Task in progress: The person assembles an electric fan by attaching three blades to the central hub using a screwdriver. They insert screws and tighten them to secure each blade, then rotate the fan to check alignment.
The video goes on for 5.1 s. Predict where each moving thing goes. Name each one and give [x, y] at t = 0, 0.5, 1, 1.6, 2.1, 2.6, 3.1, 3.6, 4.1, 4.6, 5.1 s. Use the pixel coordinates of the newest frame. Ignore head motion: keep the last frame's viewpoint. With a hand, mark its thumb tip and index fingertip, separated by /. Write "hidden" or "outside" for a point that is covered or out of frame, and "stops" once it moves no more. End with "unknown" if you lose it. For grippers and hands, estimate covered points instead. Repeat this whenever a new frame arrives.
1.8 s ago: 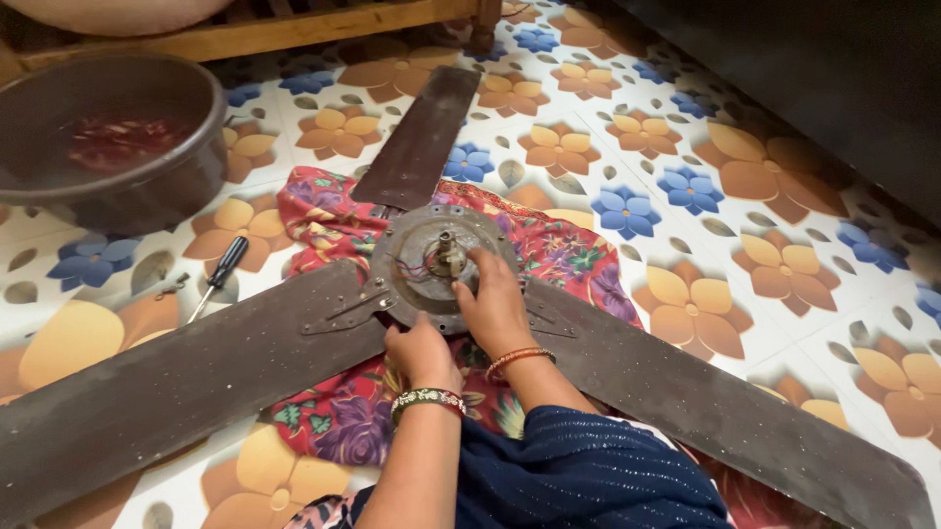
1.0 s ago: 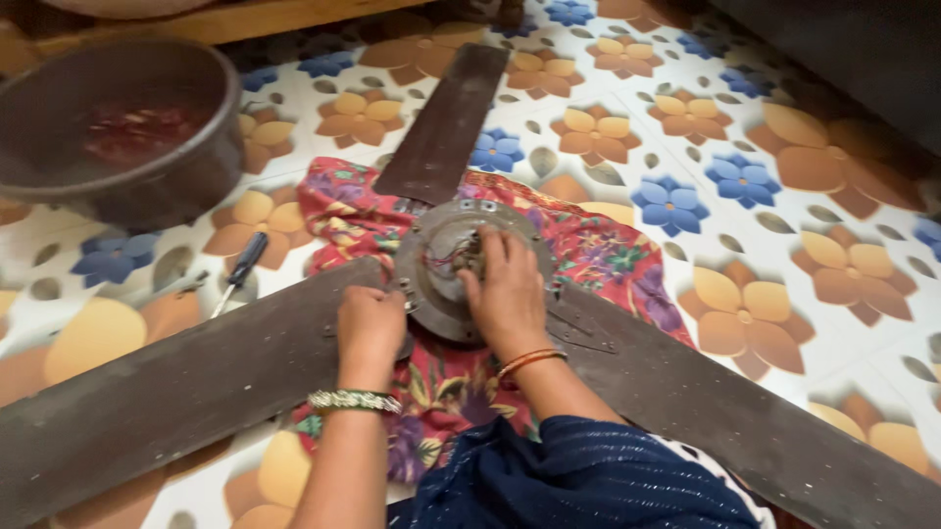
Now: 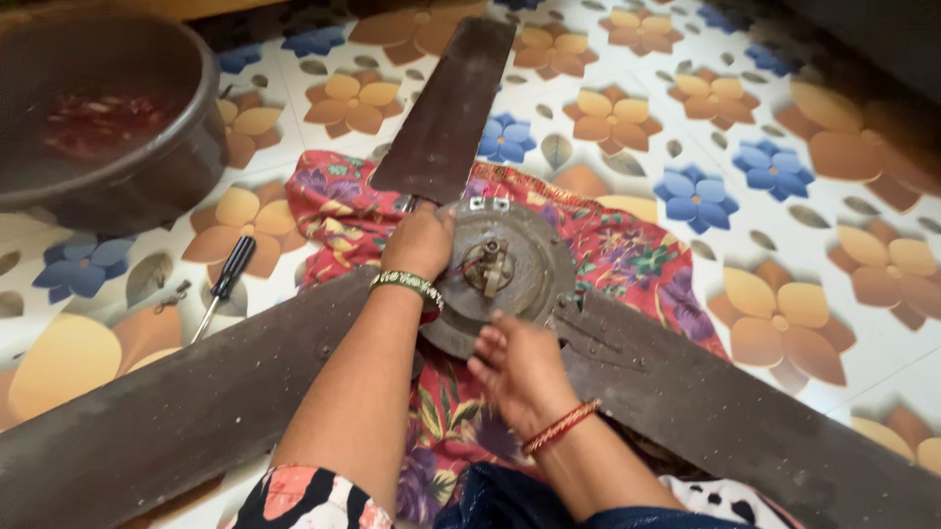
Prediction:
ceiling fan motor with two attached blades: [493, 276] [489, 270] [485, 279] [481, 261] [490, 182] [480, 223] [471, 223] [477, 218] [469, 261] [445, 335] [412, 423]
left hand: [451, 210]/[434, 212] [444, 212]/[428, 212] [446, 216]/[428, 224] [444, 188]/[423, 214] [421, 119]/[397, 142] [408, 176]/[388, 197] [401, 191]/[394, 182] [375, 277]/[354, 246] [255, 435]/[250, 402] outside/[159, 521] outside
right hand: [496, 315]/[492, 321] [513, 334]/[493, 358] [510, 329]/[489, 334] [507, 307]/[488, 305] [518, 228]/[519, 234] [513, 254]/[511, 260] [508, 255]/[503, 258] [476, 298]/[475, 293] [348, 478]/[344, 457] outside outside

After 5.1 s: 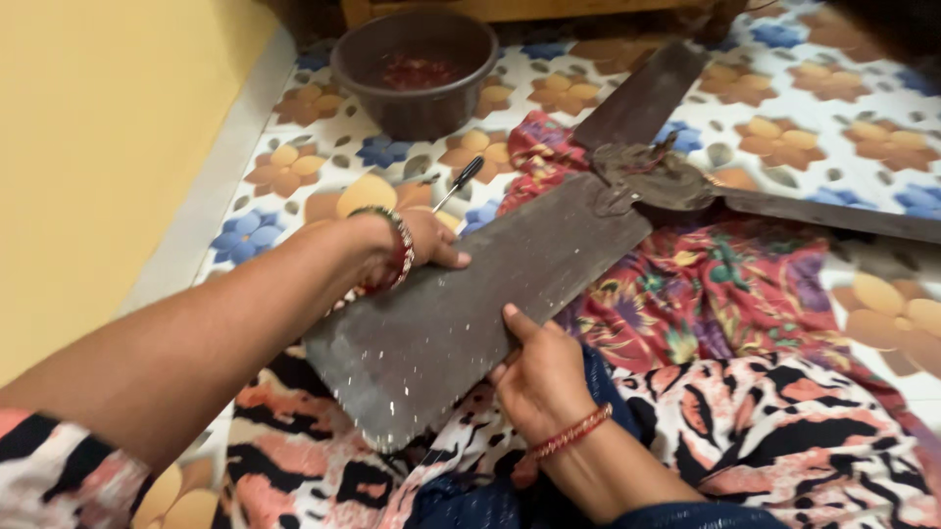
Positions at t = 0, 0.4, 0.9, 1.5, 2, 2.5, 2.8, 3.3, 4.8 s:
ceiling fan motor with two attached blades: [654, 179] [682, 185] [717, 185] [761, 159] [738, 163] [713, 169] [697, 171] [701, 171] [709, 179]
left hand: [471, 262]/[463, 258] [540, 285]/[531, 244] [664, 278]/[647, 249] [827, 280]/[801, 271] [843, 332]/[898, 322] outside outside outside [678, 152]/[655, 138]
right hand: [512, 308]/[505, 296] [596, 328]/[583, 312] [805, 358]/[764, 350] outside outside outside outside outside [748, 137]/[775, 113]

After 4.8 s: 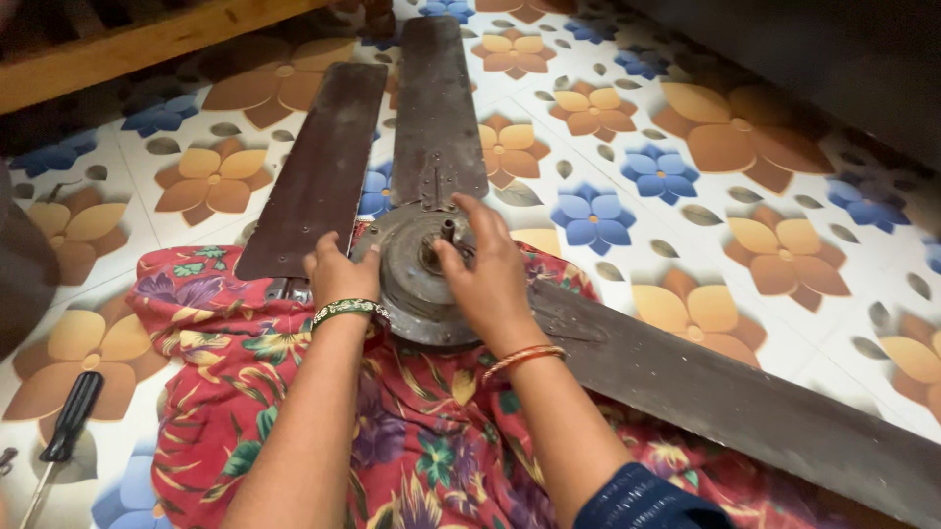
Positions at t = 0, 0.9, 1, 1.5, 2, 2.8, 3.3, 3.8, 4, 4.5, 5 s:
ceiling fan motor with two attached blades: [429, 272] [432, 326] [426, 346] [436, 388] [450, 356] [431, 354] [425, 370] stops
loose brown fan blade: [315, 169] [315, 169] [315, 169] [315, 169] [315, 169] [317, 196] [256, 181] [228, 249] [269, 282] [22, 455] outside
left hand: [373, 248]/[334, 233] [351, 279]/[349, 295] [333, 302]/[334, 315] [329, 357]/[339, 367] [359, 314]/[341, 325] [292, 262]/[254, 267] [216, 231]/[194, 241] [260, 313]/[161, 205] [327, 443]/[138, 169] [209, 505]/[171, 369] outside/[214, 466]
right hand: [440, 245]/[457, 198] [450, 287]/[446, 268] [445, 312]/[435, 293] [436, 356]/[424, 334] [445, 328]/[442, 302] [380, 323]/[369, 293] [253, 404]/[244, 296] [339, 340]/[359, 331] [422, 340]/[419, 345] [401, 390]/[353, 385] [440, 356]/[457, 335]

